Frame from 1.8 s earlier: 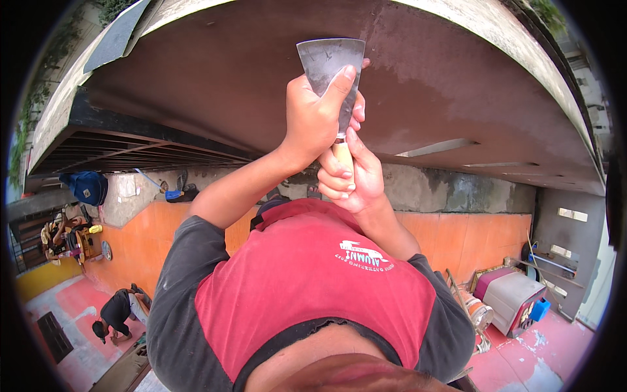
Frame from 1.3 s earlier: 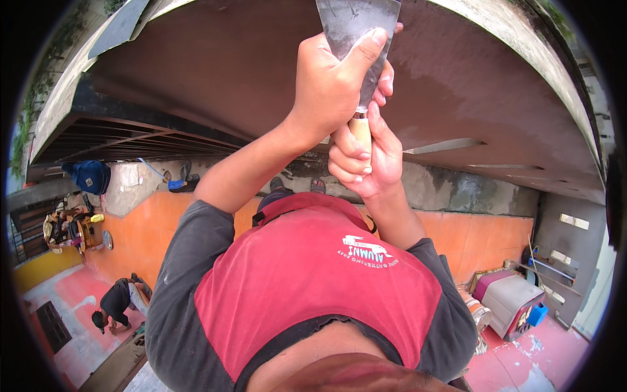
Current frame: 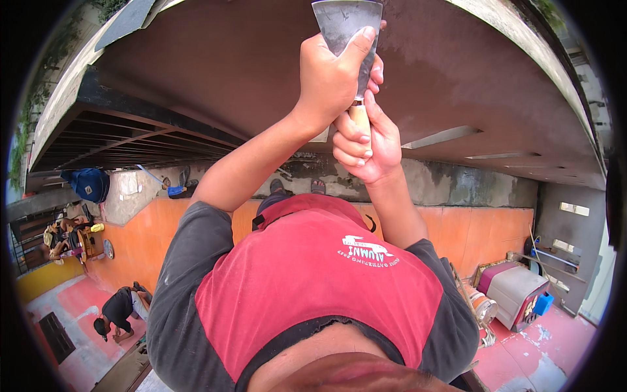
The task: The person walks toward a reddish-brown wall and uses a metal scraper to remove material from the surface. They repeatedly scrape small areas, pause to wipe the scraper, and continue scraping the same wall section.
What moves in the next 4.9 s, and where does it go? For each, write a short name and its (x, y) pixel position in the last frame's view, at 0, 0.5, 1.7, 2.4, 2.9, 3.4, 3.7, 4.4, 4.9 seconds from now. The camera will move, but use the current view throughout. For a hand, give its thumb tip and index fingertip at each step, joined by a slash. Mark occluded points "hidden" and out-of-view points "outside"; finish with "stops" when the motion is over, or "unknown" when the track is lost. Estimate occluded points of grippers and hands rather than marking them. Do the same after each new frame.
metal scraper with wooden handle: (354, 61) (355, 69) (374, 93) (457, 60) (374, 160) (366, 171) (381, 171) (388, 177) (347, 129)
left hand: (373, 33)/(384, 31) (375, 41)/(384, 42) (318, 146)/(326, 144) (304, 154)/(313, 152) (291, 168)/(300, 168) (308, 193)/(317, 193) (328, 185)/(339, 182) (389, 190)/(398, 167) (364, 130)/(381, 123)
right hand: (367, 95)/(357, 95) (370, 98)/(358, 95) (374, 119)/(363, 107) (436, 82)/(421, 67) (354, 175)/(357, 168) (344, 189)/(349, 179) (360, 192)/(365, 181) (382, 209)/(404, 176) (346, 168)/(365, 134)

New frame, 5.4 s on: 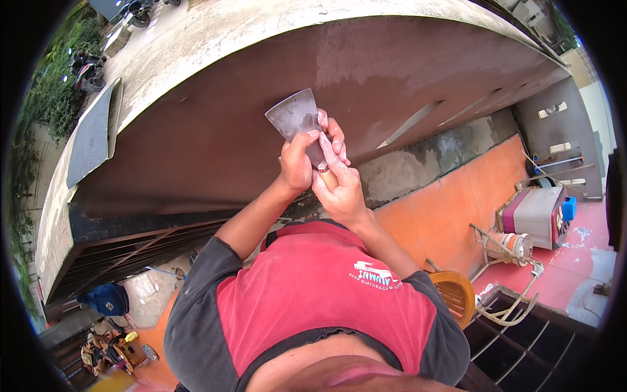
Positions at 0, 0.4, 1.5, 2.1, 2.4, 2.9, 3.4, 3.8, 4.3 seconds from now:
metal scraper with wooden handle: (308, 135) (312, 137) (311, 132) (312, 125) (316, 129) (307, 108) (313, 121) (323, 90) (336, 155)
left hand: (314, 132)/(324, 125) (325, 134)/(332, 128) (325, 126)/(331, 119) (327, 119)/(333, 111) (329, 120)/(336, 112) (325, 106)/(332, 96) (326, 109)/(333, 101) (335, 77)/(353, 71) (312, 175)/(317, 155)
right hand: (316, 176)/(321, 138) (321, 179)/(325, 143) (322, 177)/(324, 141) (324, 170)/(322, 149) (325, 170)/(328, 133) (324, 163)/(323, 128) (321, 163)/(324, 125) (327, 143)/(332, 99) (348, 178)/(348, 155)

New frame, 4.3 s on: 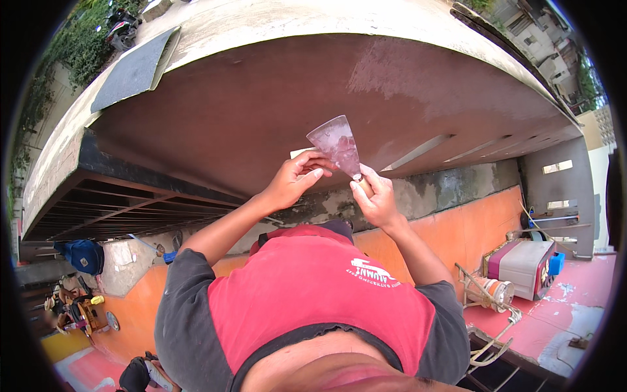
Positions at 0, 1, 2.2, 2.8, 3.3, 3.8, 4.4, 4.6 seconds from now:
metal scraper with wooden handle: (346, 159) (322, 136) (325, 129) (325, 129) (328, 127) (323, 132) (330, 130) (330, 113)
left hand: (321, 172)/(328, 155) (335, 109)/(340, 106) (338, 103)/(343, 98) (340, 102)/(343, 97) (341, 102)/(344, 96) (339, 103)/(341, 100) (344, 108)/(357, 114) (345, 87)/(359, 97)
right hand: (353, 182)/(358, 161) (338, 171)/(327, 154) (340, 163)/(330, 148) (342, 161)/(332, 149) (348, 160)/(338, 150) (341, 160)/(329, 150) (350, 163)/(336, 153) (351, 146)/(336, 135)

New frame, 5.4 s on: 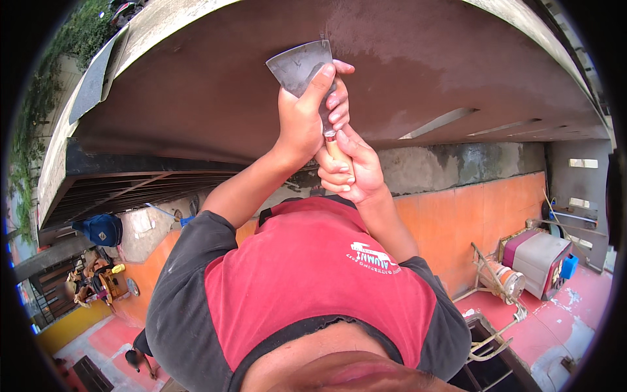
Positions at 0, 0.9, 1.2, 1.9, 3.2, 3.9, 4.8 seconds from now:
metal scraper with wooden handle: (315, 94) (322, 93) (322, 96) (317, 93) (315, 98) (316, 91) (376, 105)
left hand: (333, 64)/(349, 68) (344, 61)/(358, 63) (344, 66)/(356, 69) (341, 64)/(353, 63) (337, 72)/(348, 73) (338, 67)/(350, 66) (322, 100)/(343, 96)
right hand: (344, 128)/(329, 118) (350, 126)/(330, 116) (345, 128)/(328, 120) (346, 127)/(327, 116) (341, 131)/(322, 119) (341, 127)/(325, 119) (392, 138)/(377, 122)

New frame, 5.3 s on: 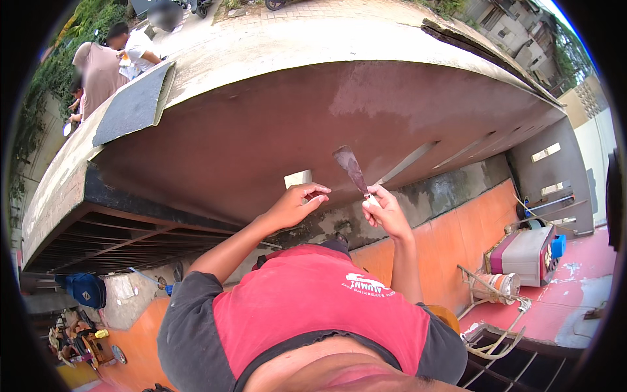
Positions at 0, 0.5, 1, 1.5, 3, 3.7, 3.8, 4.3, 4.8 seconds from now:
metal scraper with wooden handle: (357, 176) (330, 143) (321, 146) (324, 135) (331, 143) (327, 141) (326, 140) (325, 139) (328, 130)
left hand: (322, 200)/(327, 193) (335, 133)/(357, 128) (324, 127)/(344, 132) (327, 118)/(348, 124) (338, 123)/(357, 126) (332, 123)/(351, 125) (331, 123)/(351, 126) (330, 120)/(351, 123) (336, 110)/(356, 114)
right hand: (365, 202)/(363, 196) (344, 176)/(331, 161) (334, 179)/(322, 184) (338, 173)/(324, 176) (345, 178)/(332, 168) (339, 176)/(326, 168) (337, 176)/(325, 169) (337, 173)/(325, 177) (342, 166)/(327, 160)

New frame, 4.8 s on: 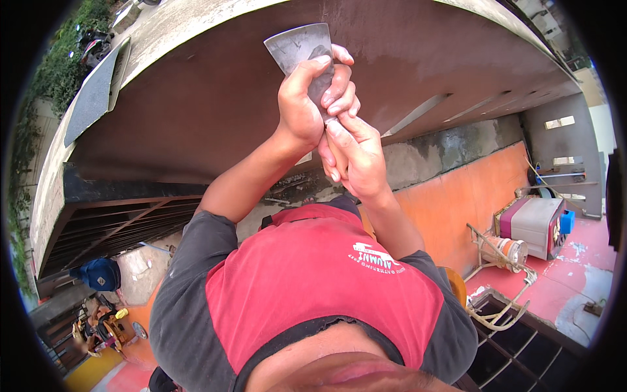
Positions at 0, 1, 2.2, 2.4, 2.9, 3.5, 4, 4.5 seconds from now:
metal scraper with wooden handle: (315, 80) (316, 59) (324, 48) (321, 63) (400, 129) (408, 156) (424, 147) (392, 142)
left hand: (321, 56)/(348, 59) (324, 37)/(355, 39) (335, 31)/(364, 28) (334, 43)/(363, 39) (326, 131)/(348, 137) (378, 161)/(398, 170) (406, 178)/(410, 171) (375, 183)/(377, 169)
right hand: (334, 120)/(317, 114) (340, 104)/(320, 92) (351, 96)/(329, 85) (345, 107)/(326, 95) (393, 152)/(394, 138) (399, 172)/(406, 162) (422, 166)/(422, 152) (400, 165)/(393, 151)

